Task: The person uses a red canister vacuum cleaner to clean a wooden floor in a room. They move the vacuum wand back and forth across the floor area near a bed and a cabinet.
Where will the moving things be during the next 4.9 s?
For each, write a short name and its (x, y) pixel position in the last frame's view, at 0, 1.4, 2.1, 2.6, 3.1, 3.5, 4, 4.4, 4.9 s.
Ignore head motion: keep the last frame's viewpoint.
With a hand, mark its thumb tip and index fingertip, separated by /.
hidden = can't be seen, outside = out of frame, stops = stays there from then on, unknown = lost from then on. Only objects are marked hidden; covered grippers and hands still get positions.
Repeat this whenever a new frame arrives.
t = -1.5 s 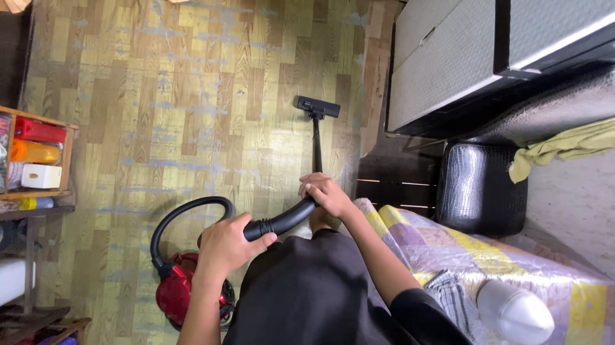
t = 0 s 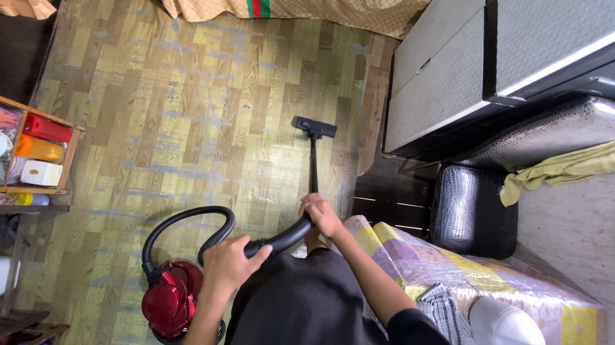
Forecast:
black vacuum wand with floor head and hose: (313, 177) (326, 90) (320, 87) (309, 55) (323, 109) (332, 106) (316, 159) (293, 187) (292, 239)
left hand: (269, 246)/(243, 258) (306, 143)/(292, 156) (293, 137)/(285, 154) (271, 94)/(266, 117) (276, 178)/(264, 184) (292, 163)/(282, 179) (272, 222)/(257, 230) (243, 241)/(235, 248) (242, 316)/(229, 322)
right hand: (308, 203)/(301, 217) (326, 122)/(322, 135) (320, 124)/(316, 136) (300, 85)/(300, 95) (316, 140)/(313, 155) (324, 137)/(324, 149) (313, 190)/(310, 205) (288, 209)/(283, 217) (290, 274)/(286, 286)

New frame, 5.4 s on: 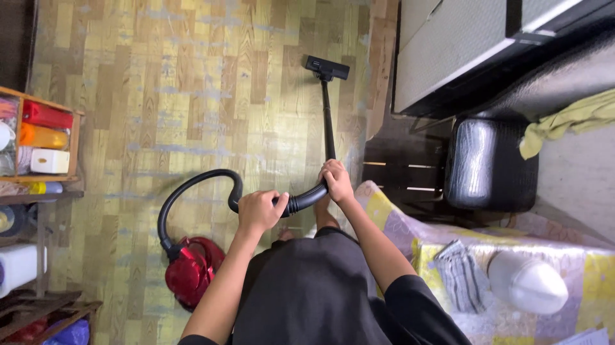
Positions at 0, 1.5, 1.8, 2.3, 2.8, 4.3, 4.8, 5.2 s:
black vacuum wand with floor head and hose: (329, 134) (336, 169) (364, 121) (419, 37) (435, 1) (317, 159) (308, 135) (314, 98)
left hand: (288, 196)/(278, 203) (267, 215)/(254, 230) (302, 167)/(290, 182) (384, 103)/(362, 105) (401, 60)/(380, 67) (273, 239)/(257, 231) (290, 232)/(271, 212) (297, 197)/(279, 182)
right hand: (322, 170)/(320, 181) (321, 206)/(316, 210) (354, 155)/(345, 162) (414, 72)/(398, 89) (426, 35)/(412, 50) (316, 194)/(308, 207) (312, 167)/(306, 181) (314, 134)/(311, 149)

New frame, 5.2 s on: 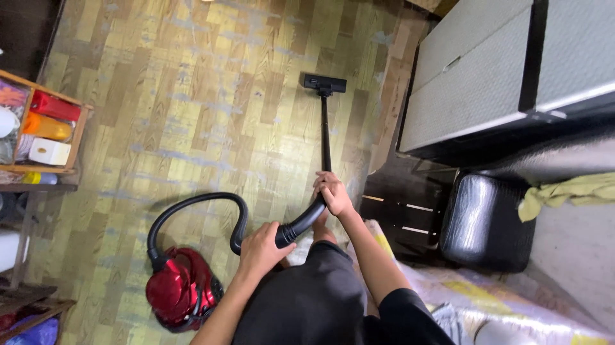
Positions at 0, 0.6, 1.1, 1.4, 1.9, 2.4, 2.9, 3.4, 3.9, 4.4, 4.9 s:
black vacuum wand with floor head and hose: (326, 149) (350, 90) (332, 169) (314, 213) (324, 178) (330, 108) (295, 165) (250, 205) (263, 135) (266, 94) (252, 57)
left hand: (295, 245)/(278, 225) (324, 177)/(309, 162) (298, 268)/(282, 243) (266, 314)/(249, 282) (283, 270)/(265, 243) (305, 195)/(288, 179) (269, 269)/(249, 244) (229, 315)/(209, 290) (258, 229)/(243, 214) (260, 189)/(243, 175) (241, 146)/(226, 136)
right hand: (321, 184)/(316, 197) (344, 132)/(339, 138) (329, 206)/(321, 216) (306, 243)/(299, 252) (322, 201)/(309, 214) (328, 139)/(320, 148) (298, 196)/(289, 207) (260, 232)/(253, 243) (280, 168)/(274, 178) (275, 126)/(270, 141) (256, 85)/(254, 102)

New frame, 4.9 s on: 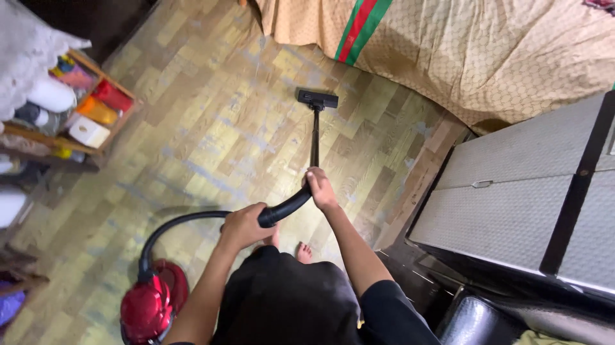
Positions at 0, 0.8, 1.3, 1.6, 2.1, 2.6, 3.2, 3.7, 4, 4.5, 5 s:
black vacuum wand with floor head and hose: (315, 149) (336, 198) (342, 203) (327, 232) (302, 269) (344, 192) (356, 183) (365, 176) (346, 218) (307, 289) (357, 233)
left hand: (279, 229)/(267, 211) (279, 281)/(272, 264) (291, 283)/(284, 258) (271, 318)/(265, 288) outside/(235, 334) (293, 266)/(286, 242) (302, 266)/(292, 241) (321, 245)/(311, 224) (289, 302)/(276, 273) outside/(215, 332) (299, 310)/(284, 285)
right hand: (308, 171)/(301, 182) (326, 221)/(315, 237) (328, 222)/(319, 233) (315, 251)/(305, 262) (290, 300)/(280, 309) (333, 215)/(320, 223) (335, 222)/(330, 221) (348, 200)/(344, 202) (330, 254)/(325, 248) (281, 335)/(278, 320) (345, 266)/(337, 261)

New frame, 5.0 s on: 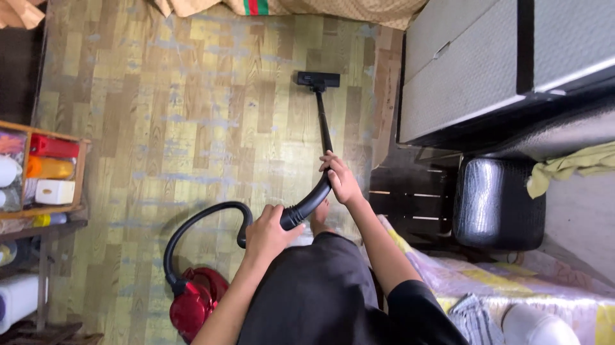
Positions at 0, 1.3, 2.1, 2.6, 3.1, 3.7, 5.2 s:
black vacuum wand with floor head and hose: (326, 134) (319, 179) (322, 200) (369, 92) (374, 117) (342, 233) (439, 112)
left hand: (305, 228)/(283, 215) (287, 275)/(267, 254) (271, 292)/(260, 268) (333, 163)/(318, 147) (339, 195)/(321, 181) (278, 329)/(264, 314) (392, 178)/(369, 162)
right hand: (329, 170)/(321, 171) (311, 215)/(310, 214) (311, 232)/(306, 233) (357, 122)/(349, 124) (365, 150)/(354, 152) (332, 260)/(317, 265) (430, 140)/(414, 145)

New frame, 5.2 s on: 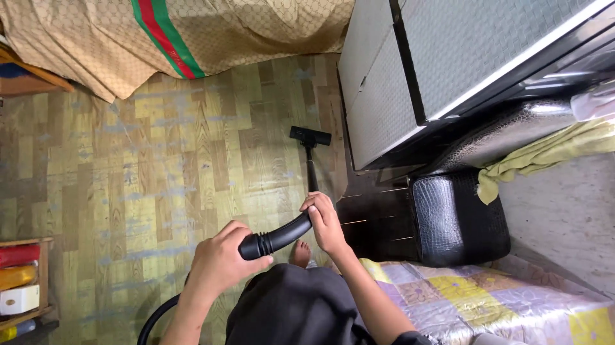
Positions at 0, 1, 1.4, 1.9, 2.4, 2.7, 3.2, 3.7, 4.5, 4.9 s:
black vacuum wand with floor head and hose: (312, 177) (307, 206) (292, 287) (279, 297) (244, 344) (258, 279) (244, 265) (221, 246) (229, 301) outside
left hand: (270, 260)/(249, 245) (273, 304)/(260, 287) outside outside outside outside outside (209, 340)/outside outside outside
right hand: (313, 205)/(302, 211) (307, 241)/(301, 253) (298, 325)/(290, 339) (289, 324)/(286, 333) outside (272, 312)/(268, 321) (254, 290)/(253, 304) (238, 273)/(238, 284) (240, 331)/(243, 344) outside

